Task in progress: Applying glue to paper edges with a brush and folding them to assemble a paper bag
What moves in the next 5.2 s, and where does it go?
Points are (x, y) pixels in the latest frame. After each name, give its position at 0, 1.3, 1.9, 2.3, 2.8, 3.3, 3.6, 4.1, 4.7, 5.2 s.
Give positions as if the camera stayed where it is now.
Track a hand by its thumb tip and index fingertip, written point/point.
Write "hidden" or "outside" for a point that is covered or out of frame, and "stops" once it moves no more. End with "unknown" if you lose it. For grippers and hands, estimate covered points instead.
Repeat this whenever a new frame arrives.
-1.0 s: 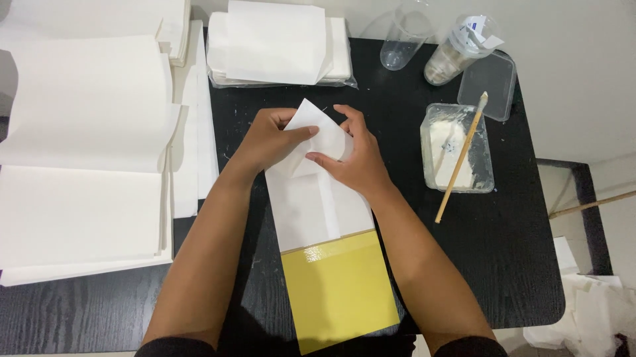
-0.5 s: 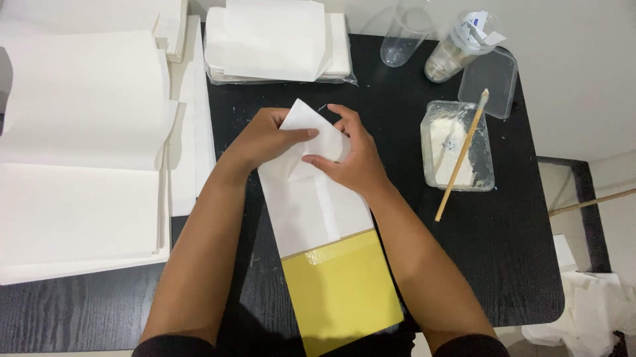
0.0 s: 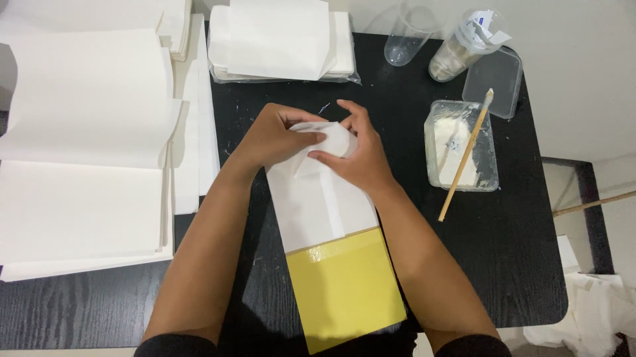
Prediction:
white paper bag: (320, 190) (334, 172) (333, 173) (333, 176) (333, 174) (334, 172) stops
yellow cardboard template: (342, 278) (342, 267) (342, 268) (344, 270) (342, 267) stops
left hand: (324, 138)/(325, 124) (322, 122)/(311, 96) (293, 94)/(291, 98) (332, 137)/(327, 104) (310, 114)/(318, 108) (317, 118)/(322, 119) (333, 141)/(328, 116) (318, 110)/(323, 121) (334, 134)/(324, 118) (332, 134)/(324, 117)
right hand: (315, 154)/(342, 101) (352, 120)/(362, 96) (353, 120)/(363, 98) (353, 123)/(355, 101) (355, 119)/(356, 99) (340, 129)/(360, 96) (347, 124)/(362, 96) (347, 122)/(363, 96) (348, 120)/(355, 94) (358, 116)/(355, 99)

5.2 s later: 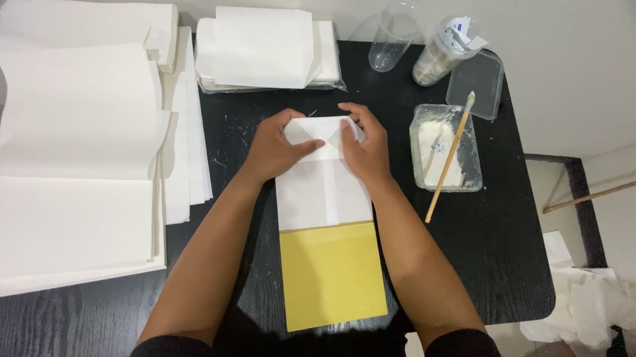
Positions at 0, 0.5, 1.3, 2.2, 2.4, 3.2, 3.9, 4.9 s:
white paper bag: (324, 175) (315, 169) (346, 169) (356, 136) (404, 129) (299, 133) (270, 39) (270, 43)
yellow cardboard template: (331, 267) (321, 264) (320, 269) (253, 173) (256, 170) (297, 207) stops
left hand: (319, 140)/(311, 124) (284, 97)/(303, 105) (343, 147)/(334, 126) (246, 112)/(230, 129) (229, 118)/(214, 137) (312, 160)/(339, 150) (281, 77)/(300, 36) (329, 63)/(323, 37)
right hand: (343, 122)/(340, 105) (316, 164)/(336, 93) (373, 117)/(377, 106) (432, 126)/(427, 129) (481, 114)/(477, 121) (364, 156)/(367, 127) (326, 169)/(335, 153) (330, 167)/(335, 158)

